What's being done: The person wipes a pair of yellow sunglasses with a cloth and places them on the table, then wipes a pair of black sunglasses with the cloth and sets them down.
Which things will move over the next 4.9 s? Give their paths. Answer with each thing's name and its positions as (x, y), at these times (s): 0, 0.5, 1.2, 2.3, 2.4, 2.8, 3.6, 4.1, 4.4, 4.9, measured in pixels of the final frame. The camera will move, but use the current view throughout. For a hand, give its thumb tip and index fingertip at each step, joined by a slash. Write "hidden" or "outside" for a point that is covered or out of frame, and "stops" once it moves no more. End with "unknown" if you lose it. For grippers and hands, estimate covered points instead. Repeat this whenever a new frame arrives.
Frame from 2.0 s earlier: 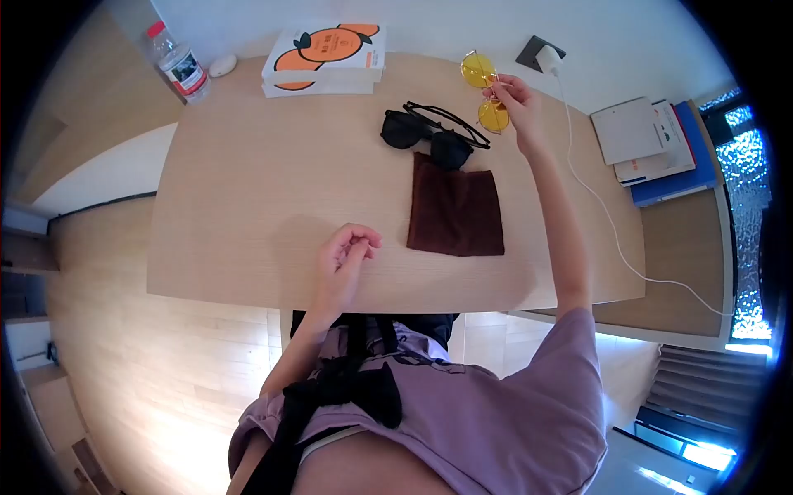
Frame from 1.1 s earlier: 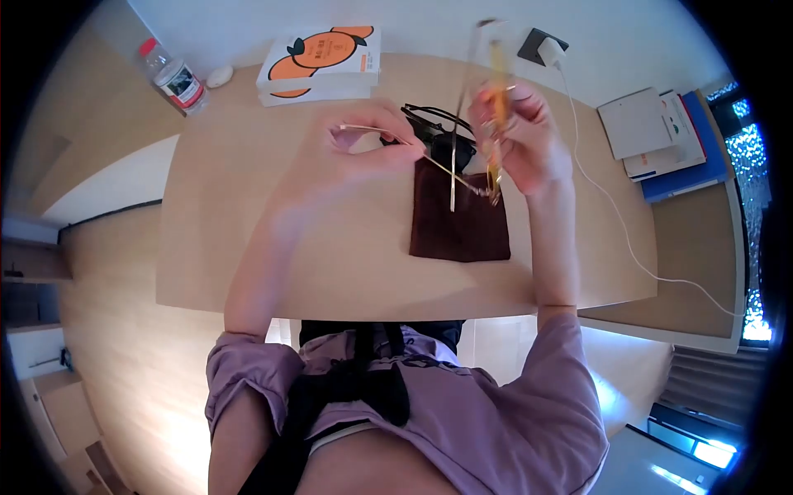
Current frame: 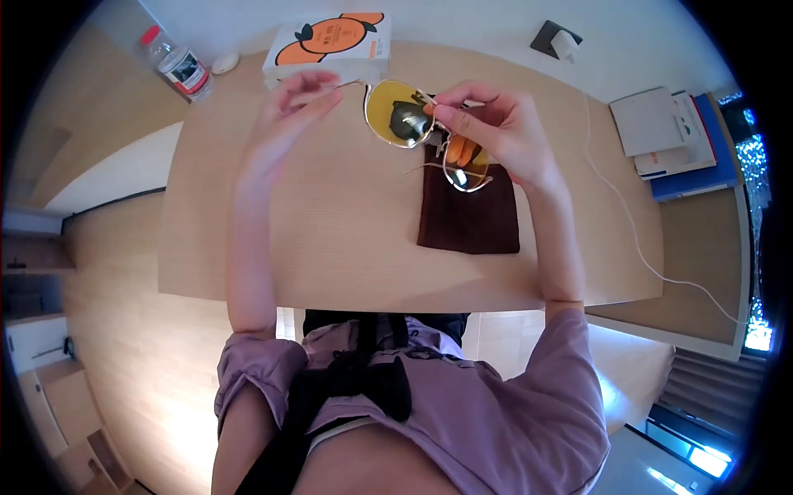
yellow-lens sunglasses: (435, 131) (424, 129) (381, 158) (376, 153) (379, 154) (386, 150) (399, 193) (389, 187) (398, 218) (401, 261)
brown cleaning cloth: (468, 210) (468, 210) (471, 208) (475, 181) (465, 167) (396, 173) (416, 227) (401, 222) (399, 247) (412, 297)
left hand: (341, 94)/(342, 95) (350, 78)/(390, 78) (317, 119)/(346, 105) (290, 126)/(321, 98) (305, 129)/(330, 103) (332, 139)/(343, 115) (340, 160)/(361, 139) (332, 154)/(351, 132) (351, 184)/(367, 161) (326, 200)/(350, 195)
right hand: (442, 112)/(436, 111) (436, 110)/(431, 108) (486, 192)/(507, 169) (542, 147)/(516, 124) (525, 142)/(505, 127) (430, 187)/(441, 141) (430, 217)/(427, 201) (416, 215)/(419, 193) (416, 250)/(418, 235) (431, 290)/(421, 272)

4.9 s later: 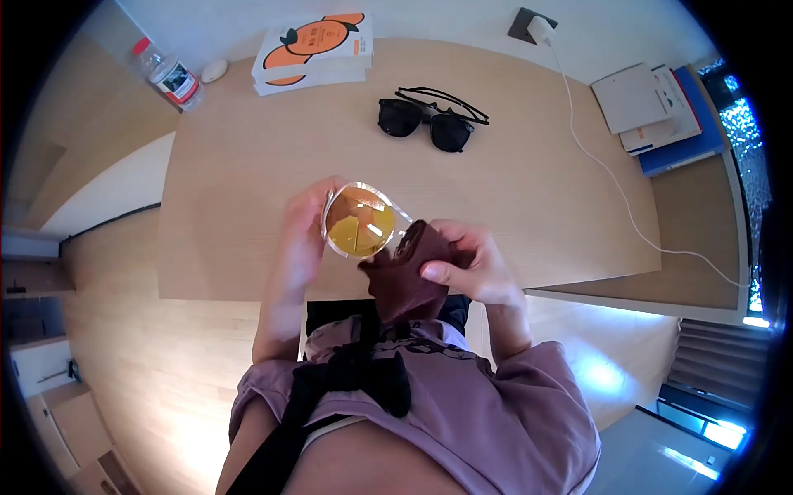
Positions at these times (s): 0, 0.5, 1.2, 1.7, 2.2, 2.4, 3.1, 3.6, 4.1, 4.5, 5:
yellow-lens sunglasses: (396, 238) (387, 249) (377, 234) (382, 232) (391, 241) (409, 243) (408, 225) (373, 186) (406, 177) (426, 157) (461, 183)
brown cleaning cloth: (410, 272) (418, 263) (418, 251) (413, 249) (417, 259) (439, 245) (480, 206) (504, 190) (448, 243) (457, 247) (445, 250)
left hand: (320, 184)/(344, 179) (350, 231)/(353, 223) (319, 211)/(330, 208) (331, 207)/(339, 201) (357, 222)/(358, 242) (368, 231)/(364, 249) (337, 228)/(350, 216) (304, 210)/(323, 211) (332, 228)/(353, 191) (403, 230)/(382, 172) (414, 251)/(420, 198)
right hand: (428, 264)/(417, 248) (423, 244)/(420, 242) (416, 260)/(415, 233) (434, 212)/(421, 214) (423, 223)/(423, 241) (459, 197)/(446, 222) (490, 166)/(477, 148) (521, 150)/(514, 144) (433, 215)/(431, 190) (426, 251)/(436, 195) (442, 241)/(441, 210)

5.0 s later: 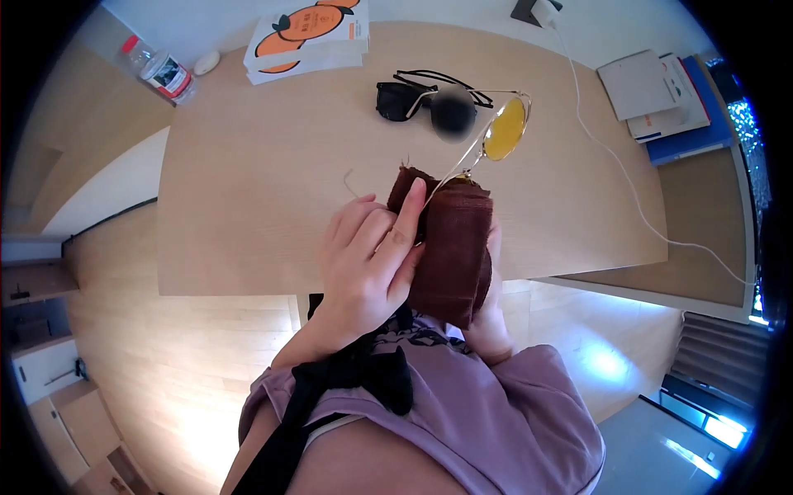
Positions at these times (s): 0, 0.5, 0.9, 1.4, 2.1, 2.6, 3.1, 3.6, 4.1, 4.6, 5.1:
yellow-lens sunglasses: (467, 171) (418, 199) (398, 196) (382, 187) (395, 196) (352, 182) (309, 149) (334, 204) (327, 222) (314, 217) (333, 229)
brown cleaning cloth: (450, 244) (439, 256) (410, 257) (404, 251) (417, 247) (450, 239) (438, 228) (438, 244) (467, 230) (470, 220) (490, 218)
left hand: (417, 244)/(422, 188) (405, 179)/(411, 177) (398, 148)/(414, 157) (362, 131)/(388, 132) (373, 148)/(402, 146) (305, 138)/(337, 131) (244, 136)/(277, 90) (272, 181)/(337, 157) (318, 239)/(352, 247) (302, 238)/(324, 254) (314, 238)/(343, 257)
right hand: (447, 235)/(445, 200) (434, 246)/(420, 223) (391, 260)/(393, 229) (392, 239)/(394, 217) (406, 223)/(404, 221) (427, 221)/(435, 206) (420, 224)/(416, 212) (405, 243)/(406, 215) (472, 192)/(452, 186) (480, 181)/(462, 182) (531, 183)/(507, 172)

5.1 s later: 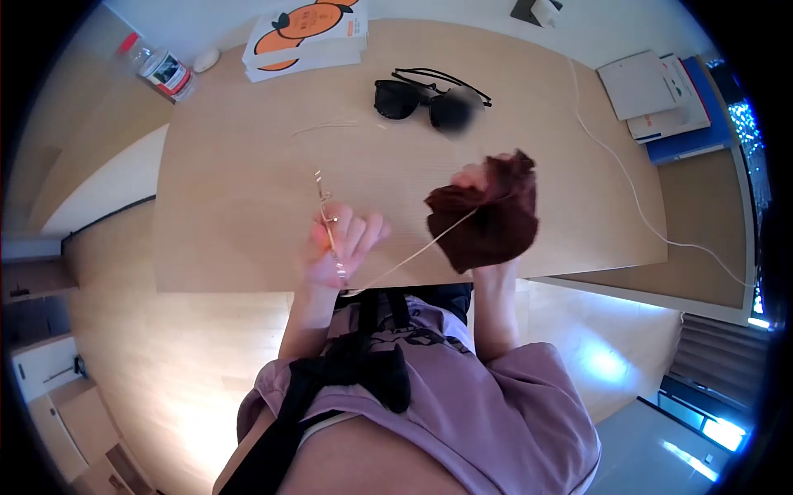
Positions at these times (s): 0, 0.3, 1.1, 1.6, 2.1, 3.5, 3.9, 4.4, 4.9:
yellow-lens sunglasses: (328, 225) (339, 208) (417, 200) (440, 188) (437, 192) (448, 174) (457, 180) (420, 193) (415, 190)
brown cleaning cloth: (487, 215) (518, 199) (430, 240) (445, 229) (438, 225) (454, 226) (461, 220) (434, 228) (424, 227)
left hand: (309, 234)/(338, 254) (314, 244)/(330, 256) (410, 230)/(372, 198) (419, 232)/(422, 195) (400, 229)/(391, 213) (368, 209)/(391, 199) (398, 257)/(434, 255) (401, 236)/(404, 226) (397, 230)/(396, 223)
right hand: (528, 180)/(504, 169) (526, 164)/(518, 166) (452, 219)/(419, 196) (456, 209)/(432, 190) (450, 203)/(428, 187) (470, 206)/(464, 182) (472, 200)/(471, 181) (435, 212)/(433, 186) (433, 204)/(426, 188)

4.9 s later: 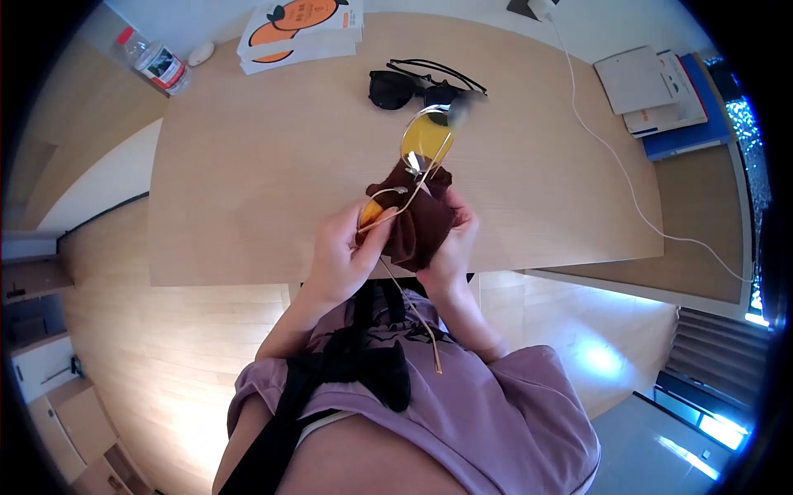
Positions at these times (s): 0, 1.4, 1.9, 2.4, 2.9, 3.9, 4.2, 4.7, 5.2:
yellow-lens sunglasses: (410, 179) (384, 171) (386, 124) (395, 130) (361, 129) (367, 152) (354, 125) (376, 121) (363, 131)
brown cleaning cloth: (419, 217) (430, 204) (402, 199) (403, 193) (420, 215) (433, 190) (398, 225) (407, 215) (428, 173)
left hand: (392, 219)/(391, 213) (313, 175)/(315, 160) (318, 157)/(312, 148) (338, 167)/(334, 171) (338, 194)/(310, 178) (379, 257)/(365, 274) (367, 236)/(357, 256) (373, 238)/(369, 250) (383, 253)/(378, 268)
right hand: (428, 193)/(421, 178) (455, 183)/(431, 166) (420, 170)/(388, 155) (411, 172)/(390, 157) (399, 198)/(396, 179) (439, 157)/(426, 133) (414, 201)/(386, 185) (387, 221)/(384, 191) (417, 157)/(413, 128)

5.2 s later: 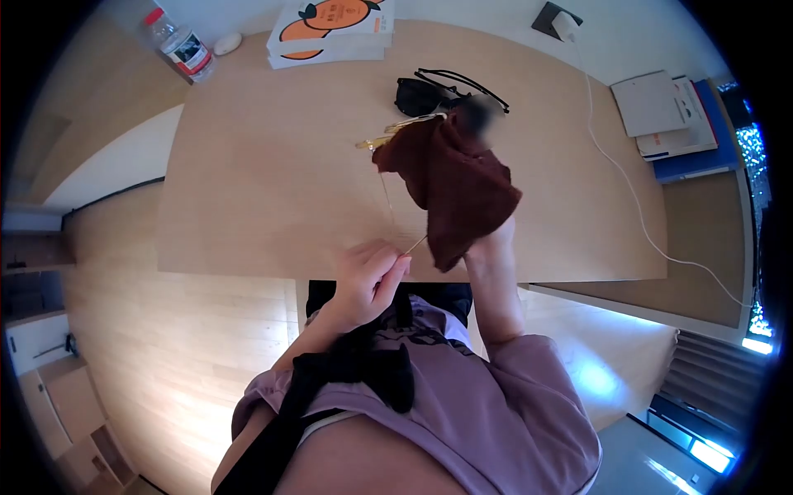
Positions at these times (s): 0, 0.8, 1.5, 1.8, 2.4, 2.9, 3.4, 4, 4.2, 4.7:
yellow-lens sunglasses: (394, 136) (394, 169) (363, 153) (355, 159) (353, 172) (366, 185) (385, 180) (397, 176) (383, 155) (365, 146)
brown cleaning cloth: (454, 183) (453, 203) (526, 201) (452, 238) (420, 236) (446, 229) (455, 229) (440, 213) (439, 225) (425, 226)
left hand: (403, 257)/(397, 272) (386, 197)/(396, 169) (373, 179)/(378, 146) (364, 179)/(369, 154) (360, 180)/(371, 158) (368, 198)/(375, 162) (378, 216)/(367, 218) (380, 190)/(405, 161) (377, 165)/(387, 144) (362, 164)/(367, 149)
right hand: (445, 166)/(442, 138) (460, 202)/(453, 157) (569, 199)/(546, 166) (486, 214)/(464, 204) (438, 213)/(411, 211) (464, 202)/(432, 192) (484, 222)/(458, 192) (464, 183)/(439, 177) (445, 207)/(424, 198) (433, 220)/(421, 218)

